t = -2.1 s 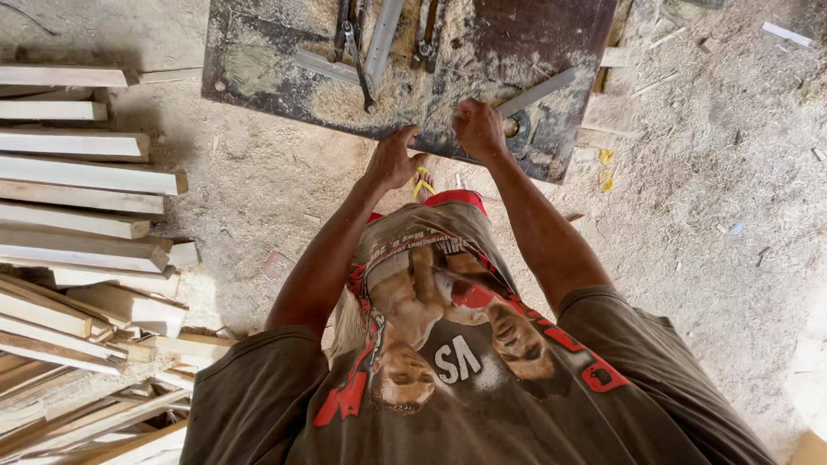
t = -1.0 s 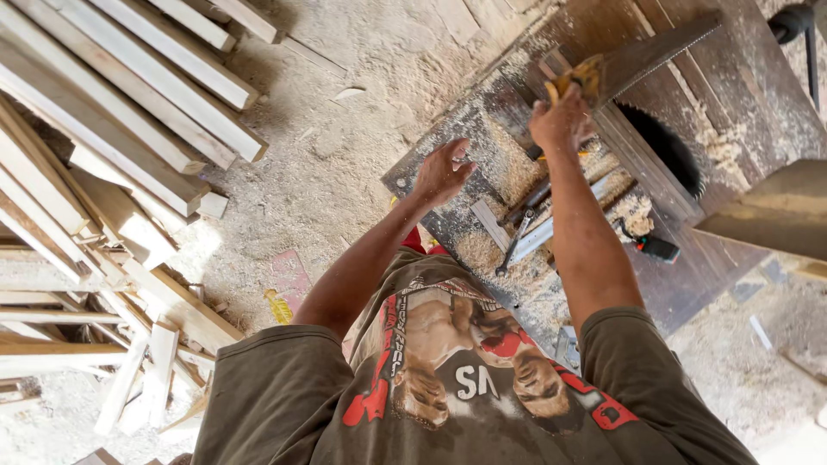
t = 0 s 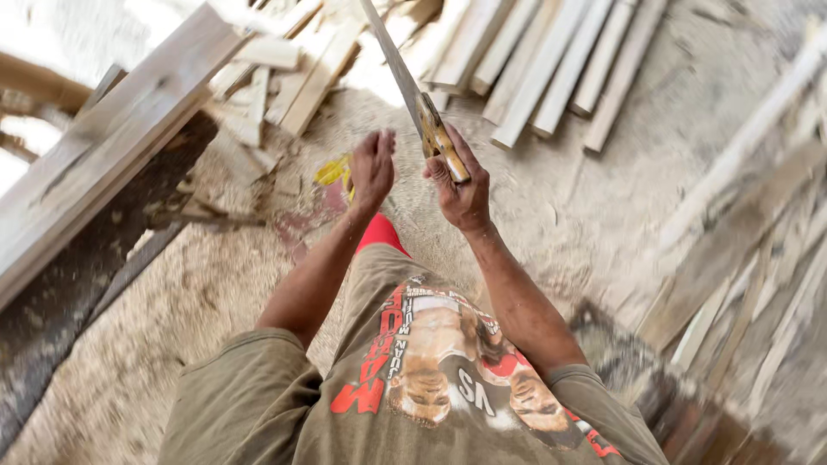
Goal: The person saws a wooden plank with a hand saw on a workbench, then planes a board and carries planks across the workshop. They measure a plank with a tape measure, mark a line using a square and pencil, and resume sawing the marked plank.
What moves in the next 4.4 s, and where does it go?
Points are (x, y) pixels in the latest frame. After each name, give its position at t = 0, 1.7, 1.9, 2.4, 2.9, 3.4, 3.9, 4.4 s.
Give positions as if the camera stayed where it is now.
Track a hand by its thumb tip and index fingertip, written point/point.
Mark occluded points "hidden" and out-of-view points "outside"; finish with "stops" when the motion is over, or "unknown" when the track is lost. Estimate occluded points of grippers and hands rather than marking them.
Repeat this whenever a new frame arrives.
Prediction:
hand saw with wooden handle: (407, 84) (276, 59) (246, 34) (258, 44) (267, 52) (272, 58) (274, 60) (279, 67)
long wide wooden plank: (110, 149) hidden (89, 126) (88, 135) stops
right hand: (431, 161)/(447, 124) (319, 94)/(313, 72) (288, 69)/(282, 48) (299, 77)/(293, 54) (310, 93)/(297, 57) (312, 99)/(298, 63) (316, 102)/(303, 64) (318, 107)/(304, 71)

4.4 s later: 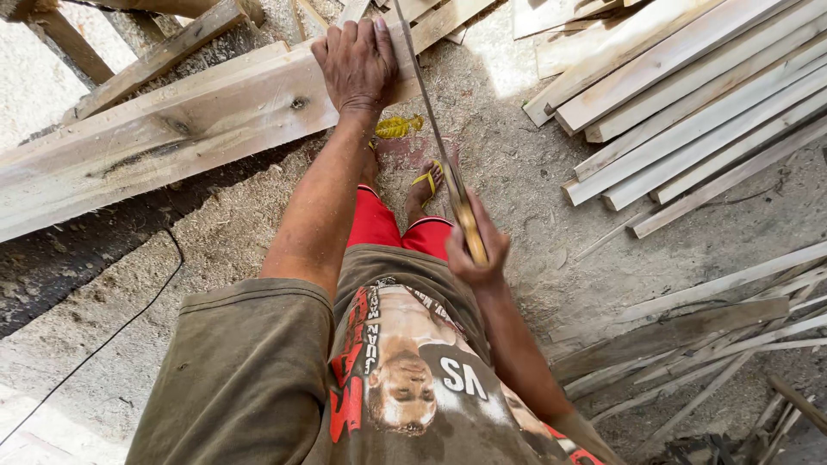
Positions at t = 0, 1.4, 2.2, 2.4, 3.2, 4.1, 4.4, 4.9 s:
hand saw with wooden handle: (439, 142) (441, 151) (410, 34) (441, 137) (414, 58) (446, 173) (420, 63) (417, 63)
left hand: (381, 17)/(371, 28) (386, 30)/(377, 44) (387, 35)/(378, 45) (389, 36)/(379, 49) (387, 38)/(378, 48) (388, 39)/(379, 52) stops
right hand: (457, 215)/(467, 175) (461, 231)/(473, 192) (423, 110)/(432, 58) (456, 215)/(468, 174) (425, 128)/(436, 83) (464, 250)/(475, 207) (432, 142)/(442, 94) (423, 129)/(432, 86)

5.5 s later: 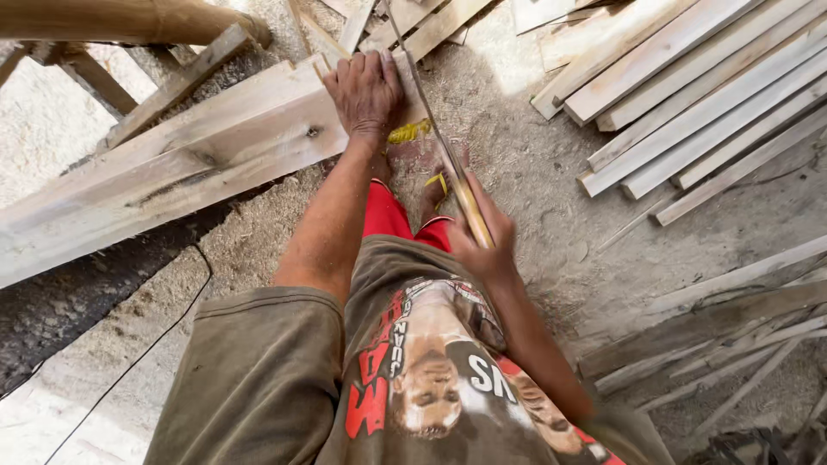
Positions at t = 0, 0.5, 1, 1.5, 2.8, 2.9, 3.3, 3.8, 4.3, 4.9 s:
hand saw with wooden handle: (437, 136) (433, 121) (430, 109) (423, 89) (452, 162) (424, 90) (457, 182) (464, 204) (469, 219) (450, 165)
long wide wooden plank: (187, 177) (191, 176) (199, 177) (199, 178) (198, 182) (198, 182) (196, 184) (201, 186) stops
right hand: (462, 211)/(465, 169) (452, 193)/(461, 151) (448, 181)/(455, 139) (443, 165)/(449, 119) (474, 236)/(481, 195) (440, 152)/(446, 109) (481, 261)/(490, 214) (491, 279)/(500, 237) (492, 292)/(500, 251) (470, 231)/(476, 193)

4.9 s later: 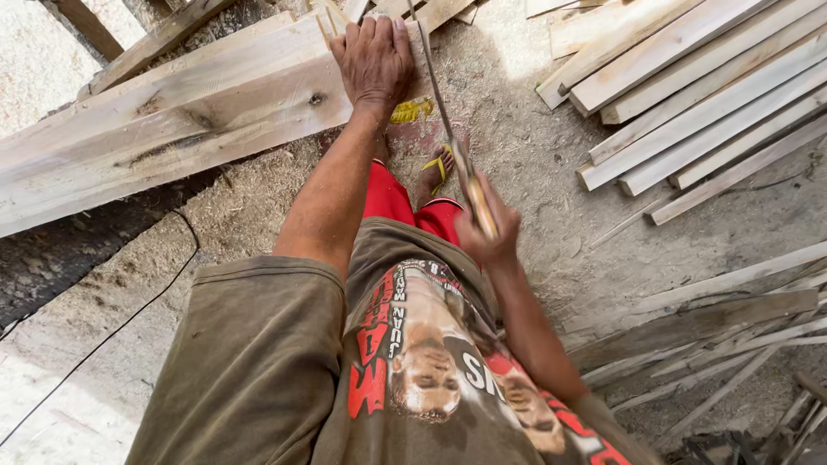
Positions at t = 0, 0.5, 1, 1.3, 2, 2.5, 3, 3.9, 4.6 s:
hand saw with wooden handle: (450, 132) (456, 154) (462, 172) (445, 119) (464, 177) (461, 99) (398, 101) (124, 249) outside
long wide wooden plank: (187, 139) (194, 139) (196, 140) (197, 140) (197, 140) (183, 143) (128, 155) (128, 155) outside
left hand: (402, 19)/(392, 30) (400, 20)/(391, 31) (401, 22)/(391, 27) (401, 19)/(391, 22) (402, 20)/(392, 17) (425, 43)/outside (368, 69)/(386, 82) (159, 224)/(167, 215) (46, 219)/(60, 228)
right hand: (466, 204)/(475, 163) (471, 230)/(483, 187) (484, 258)/(497, 216) (462, 202)/(474, 161) (483, 268)/(496, 225) (470, 168)/(485, 129) (452, 175)/(448, 126) (225, 221)/(171, 191) (38, 200)/outside

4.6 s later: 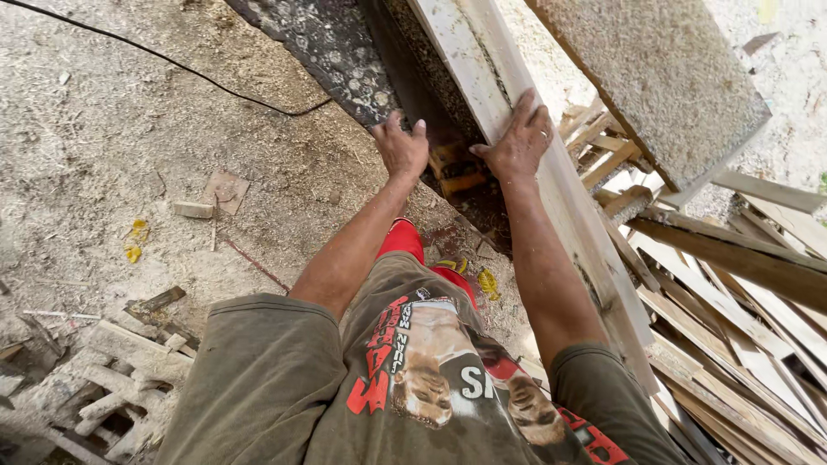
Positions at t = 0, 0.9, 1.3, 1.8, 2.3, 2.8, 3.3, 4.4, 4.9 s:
long wide wooden plank: (530, 168) (488, 191) (510, 280) (540, 240) (576, 377) outside outside outside outside
left hand: (425, 117)/(400, 109) (501, 152)/(473, 130) (492, 233)/(509, 227) (512, 284)/(531, 271) (522, 376)/(533, 355) outside/(542, 453) outside outside (543, 430)/(623, 434)
right hand: (470, 145)/(538, 76) (494, 289)/(483, 260) (497, 362)/(495, 331) (497, 350)/(517, 333) (475, 374)/(490, 367) (473, 441)/(485, 435) outside outside/(523, 463) (568, 412)/(564, 397)

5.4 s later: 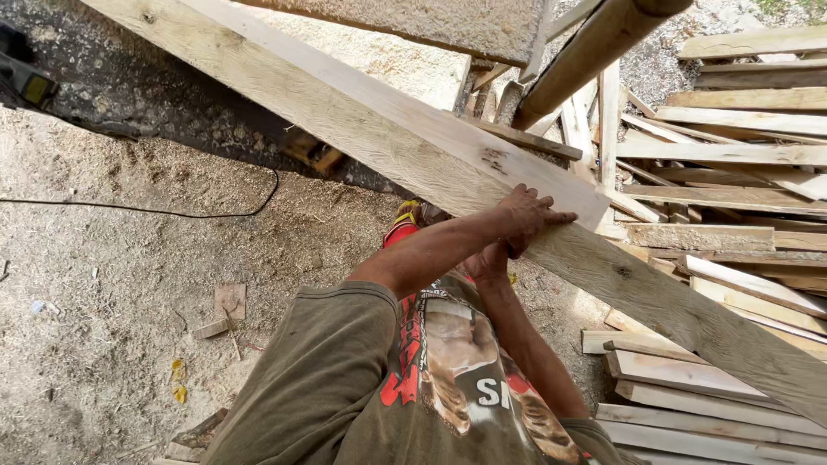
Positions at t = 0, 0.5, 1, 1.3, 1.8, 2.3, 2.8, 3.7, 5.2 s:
long wide wooden plank: (446, 181) (443, 107) (476, 173) stops
orange pencil: hidden hidden hidden outside outside outside outside outside (633, 239)
black and red tape measure: hidden hidden hidden hidden outside outside outside outside (500, 303)
left hand: (511, 257)/(576, 213) (482, 183)/(524, 155) (503, 232)/(515, 226) (539, 334)/(540, 336) outside outside outside outside (507, 268)/(503, 274)
right hand: (497, 204)/(483, 196) (438, 175)/(426, 178) (535, 220)/(525, 225) (530, 315)/(556, 309) outside outside outside outside (587, 240)/(595, 237)

